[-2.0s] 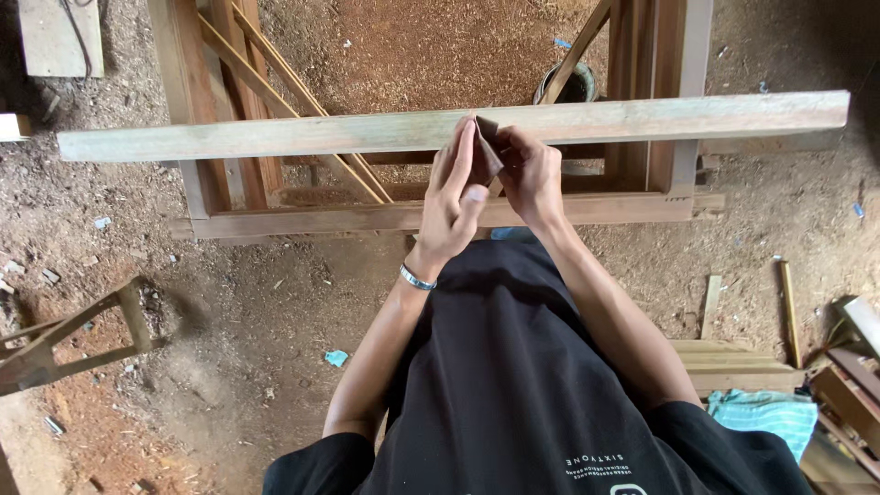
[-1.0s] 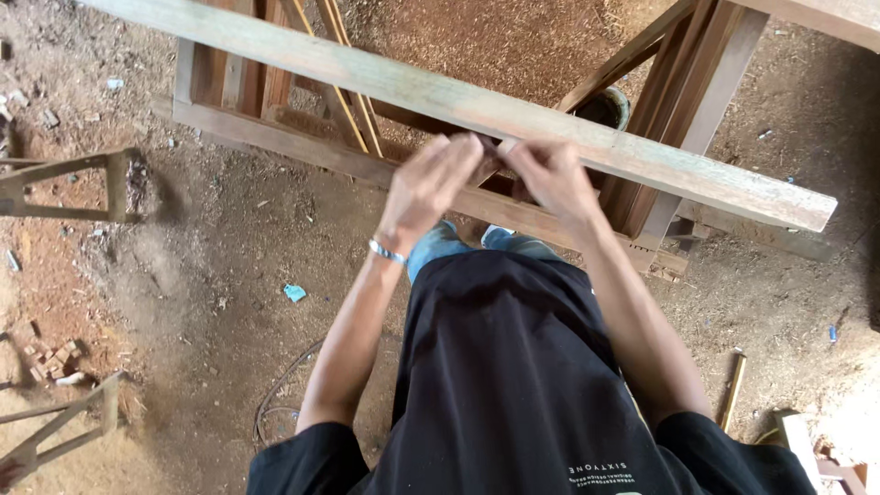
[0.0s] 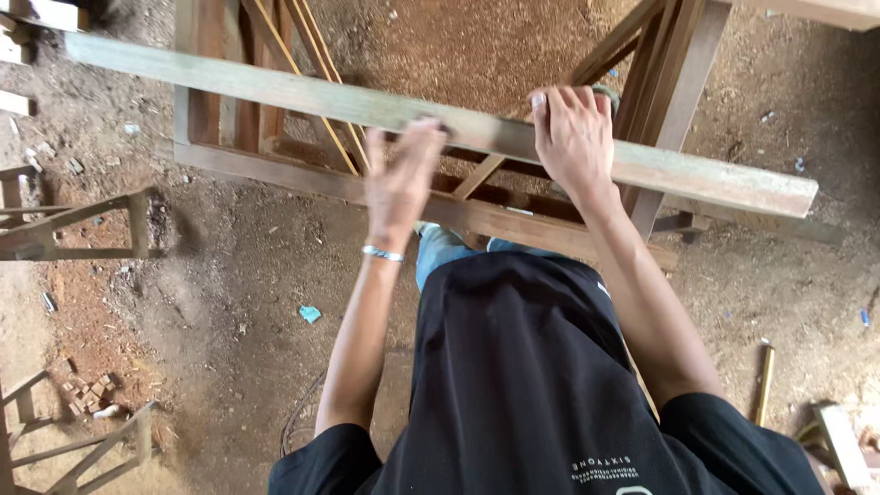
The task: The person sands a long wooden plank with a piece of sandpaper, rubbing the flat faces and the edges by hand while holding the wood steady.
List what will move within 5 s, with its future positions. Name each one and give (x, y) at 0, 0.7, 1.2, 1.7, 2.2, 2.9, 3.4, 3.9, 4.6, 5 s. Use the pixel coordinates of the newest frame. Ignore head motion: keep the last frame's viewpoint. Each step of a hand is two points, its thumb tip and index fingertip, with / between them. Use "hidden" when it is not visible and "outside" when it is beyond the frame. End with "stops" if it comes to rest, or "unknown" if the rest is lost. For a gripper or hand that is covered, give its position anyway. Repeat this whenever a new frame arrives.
long pale wooden plank: (447, 125) (450, 125) (447, 121) (445, 123) (443, 120) (420, 116) (398, 111) (384, 108) (392, 119) (401, 123)
folded brown sandpaper: (430, 129) (461, 128) (497, 134) (512, 142) (490, 146) (359, 107) (319, 100) (290, 104) (424, 136) (374, 111)
left hand: (424, 152)/(440, 130) (469, 148)/(463, 118) (498, 166)/(520, 141) (507, 169)/(529, 151) (474, 170)/(501, 148) (381, 124)/(377, 94) (361, 109)/(376, 108) (333, 110)/(344, 129) (410, 140)/(416, 123) (387, 124)/(398, 117)
right hand: (538, 97)/(537, 101) (543, 98)/(541, 102) (542, 95)/(540, 104) (540, 99)/(538, 106) (539, 94)/(537, 103) (533, 91)/(530, 98) (529, 96)/(524, 104) (526, 98)/(519, 109) (523, 103)/(528, 119) (516, 96)/(525, 106)

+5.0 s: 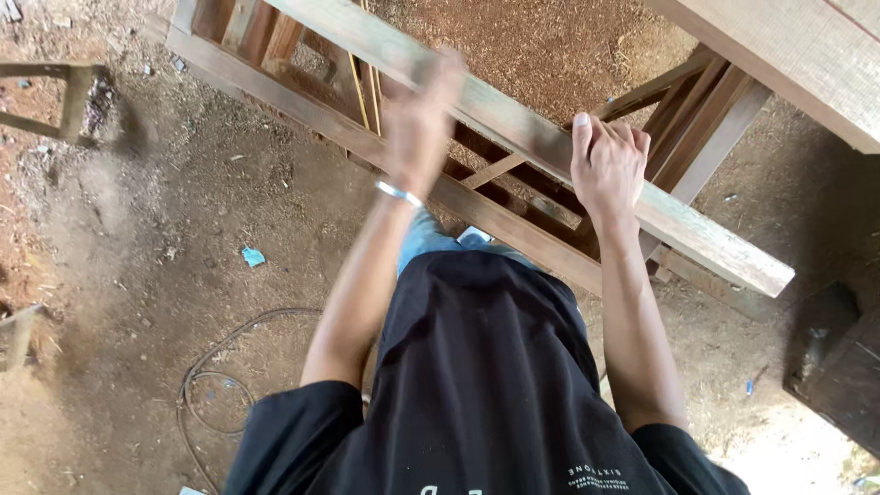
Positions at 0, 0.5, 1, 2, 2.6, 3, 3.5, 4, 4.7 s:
long pale wooden plank: (454, 91) (456, 82) (444, 76) (468, 90) (464, 85) (479, 97) (479, 94) (476, 95) (483, 96)
folded brown sandpaper: (440, 69) (393, 36) (351, 11) (330, 1) outside (422, 66) (435, 83) (448, 88) (464, 90)
left hand: (450, 87)/(459, 84) (388, 44)/(356, 12) (358, 11)/outside (361, 13)/(373, 1) (356, 17)/(382, 34) (427, 74)/(422, 48) (432, 92)/(440, 81) (445, 102)/(440, 70) (475, 123)/(476, 108)
right hand: (581, 111)/(578, 124) (589, 112)/(583, 126) (595, 111)/(580, 128) (640, 126)/(617, 140) (643, 125)/(618, 142) (646, 131)/(621, 146) (631, 127)/(613, 140) (612, 126)/(609, 141) (620, 124)/(611, 138)

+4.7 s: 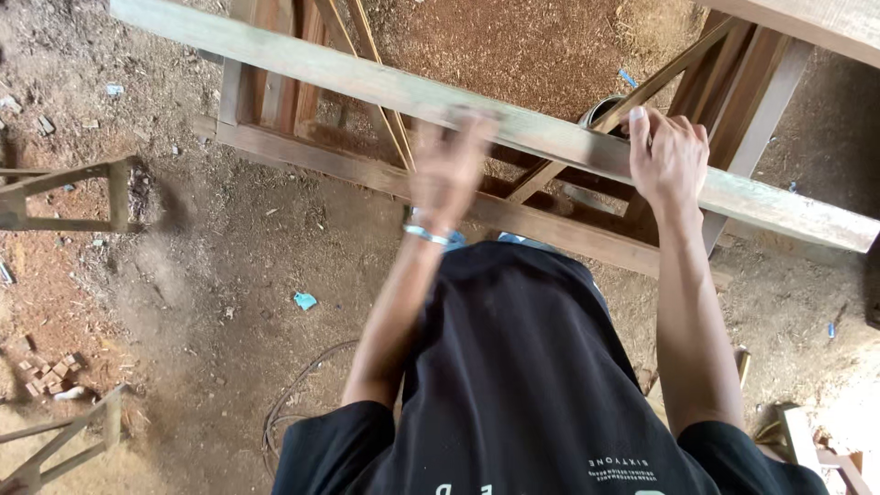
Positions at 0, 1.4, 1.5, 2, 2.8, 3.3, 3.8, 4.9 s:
long pale wooden plank: (492, 120) (490, 114) (488, 119) (491, 108) (505, 128) (498, 111) (522, 140) (546, 142)
folded brown sandpaper: (476, 122) (366, 70) (375, 72) (342, 55) (469, 115) (362, 50) (311, 59) (289, 50)
left hand: (493, 150)/(491, 137) (398, 101)/(399, 74) (439, 103)/(438, 68) (367, 77)/(359, 51) (472, 139)/(486, 118) (365, 90)/(369, 51) (337, 75)/(325, 43) (311, 53)/(289, 32)
right hand: (636, 114)/(629, 128) (673, 109)/(650, 128) (673, 108)/(649, 125) (663, 101)/(649, 117) (525, 96)/(533, 138) (540, 84)/(549, 126) (531, 111)/(546, 149) (521, 94)/(528, 121)

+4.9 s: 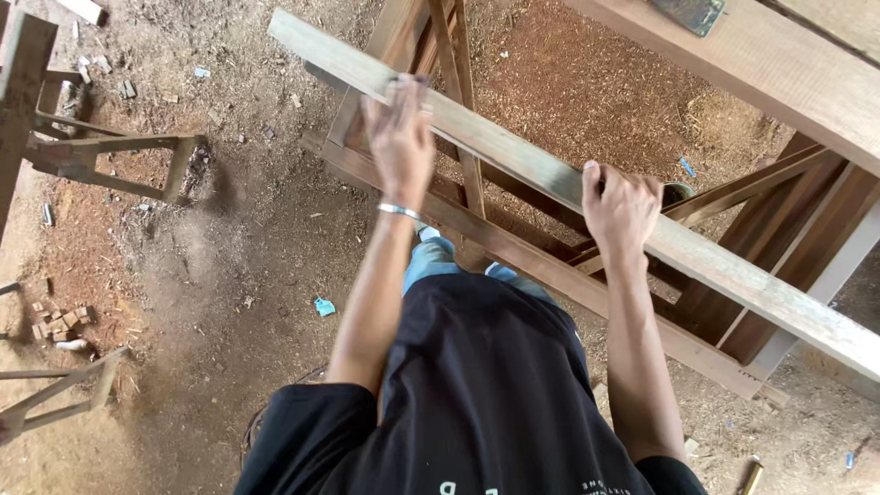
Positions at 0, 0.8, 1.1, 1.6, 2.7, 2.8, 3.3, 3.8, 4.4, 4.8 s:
long pale wooden plank: (612, 213) (649, 234) (640, 232) (640, 232) (643, 236) (638, 231) (646, 228) (648, 231) (652, 238) (649, 231)
folded brown sandpaper: (410, 91) (515, 159) (346, 75) (431, 117) (443, 132) (363, 84) (419, 110) (473, 138) (469, 119) (435, 99)
left hand: (426, 97)/(414, 77) (502, 161)/(510, 141) (366, 95)/(360, 69) (425, 131)/(444, 127) (441, 143)/(421, 109) (365, 92)/(338, 57) (411, 130)/(418, 110) (473, 155)/(488, 140) (469, 126)/(474, 132) (441, 111)/(457, 109)
right hand: (598, 165)/(598, 190) (562, 149)/(567, 170) (563, 152)/(571, 183) (563, 153)/(571, 171) (568, 159)/(578, 180) (567, 156)/(575, 177) (582, 155)/(589, 180) (586, 158)/(592, 179) (589, 163)/(597, 179) (579, 157)/(587, 187)

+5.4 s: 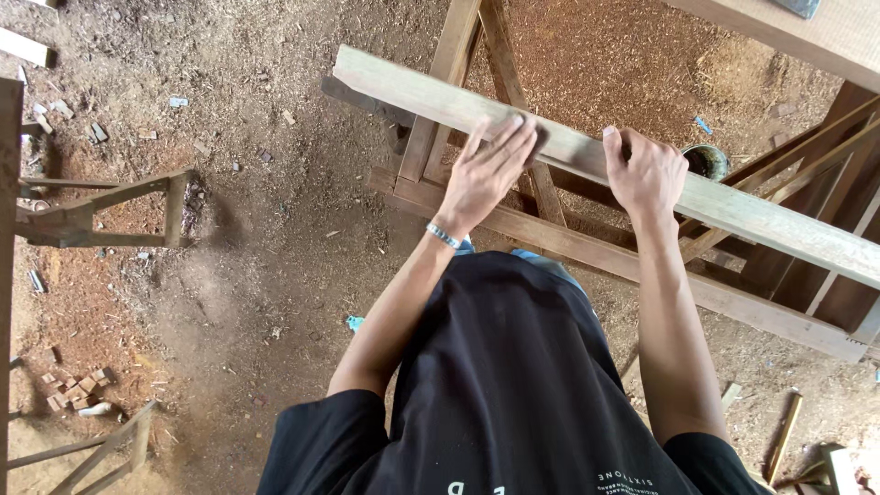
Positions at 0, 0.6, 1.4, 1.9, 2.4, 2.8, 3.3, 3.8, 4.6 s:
folded brown sandpaper: (525, 136) (489, 116) (432, 91) (473, 114) (412, 104) (487, 126) (511, 120) (459, 106) (367, 172)
left hand: (516, 135)/(529, 120) (479, 133)/(496, 110) (439, 95)/(441, 86) (475, 127)/(464, 102) (408, 112)/(400, 89) (489, 137)/(459, 95) (515, 128)/(517, 117) (452, 114)/(423, 82) (345, 170)/(359, 165)
right hand: (609, 128)/(619, 153) (618, 128)/(623, 157) (622, 128)/(625, 157) (631, 129)/(637, 153) (625, 132)/(631, 153) (624, 130)/(631, 153) (620, 128)/(627, 151) (616, 128)/(623, 155) (616, 124)/(619, 132)

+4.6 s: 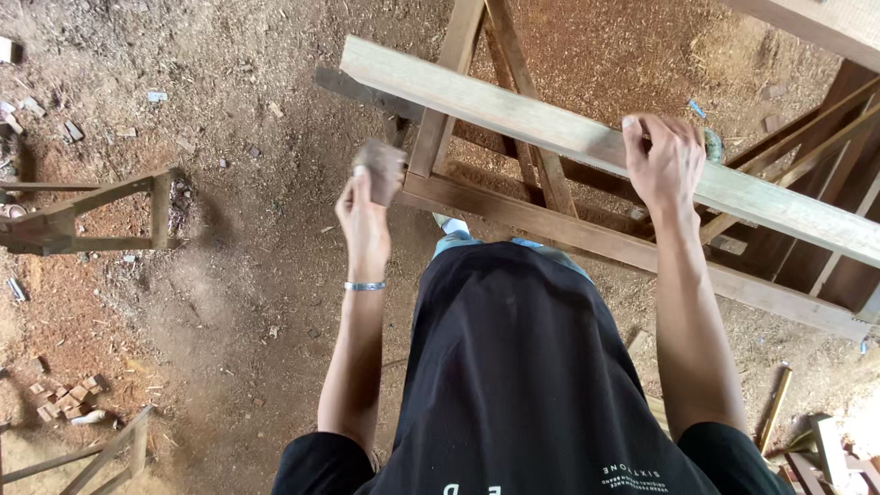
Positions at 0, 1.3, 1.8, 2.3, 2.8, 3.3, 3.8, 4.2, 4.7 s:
long pale wooden plank: (704, 184) (750, 230) (734, 235) (734, 235) (734, 235) (734, 235) (734, 235) (736, 246) (708, 234)
folded brown sandpaper: (381, 170) (692, 224) (666, 217) (657, 195) (564, 193) (544, 202) (591, 192) (526, 155) (530, 163)
left hand: (359, 169)/(372, 164) (574, 211)/(584, 168) (474, 172)/(472, 123) (469, 184)/(468, 135) (541, 213)/(543, 205) (529, 183)/(544, 174) (517, 187)/(512, 177) (469, 151)/(441, 78) (458, 151)/(442, 98)
right hand: (629, 117)/(631, 125) (757, 215)/(683, 186) (696, 207)/(651, 184) (656, 203)/(652, 191) (589, 199)/(573, 193) (557, 205)/(554, 200) (586, 204)/(592, 182) (519, 172)/(529, 131) (510, 187)/(532, 154)

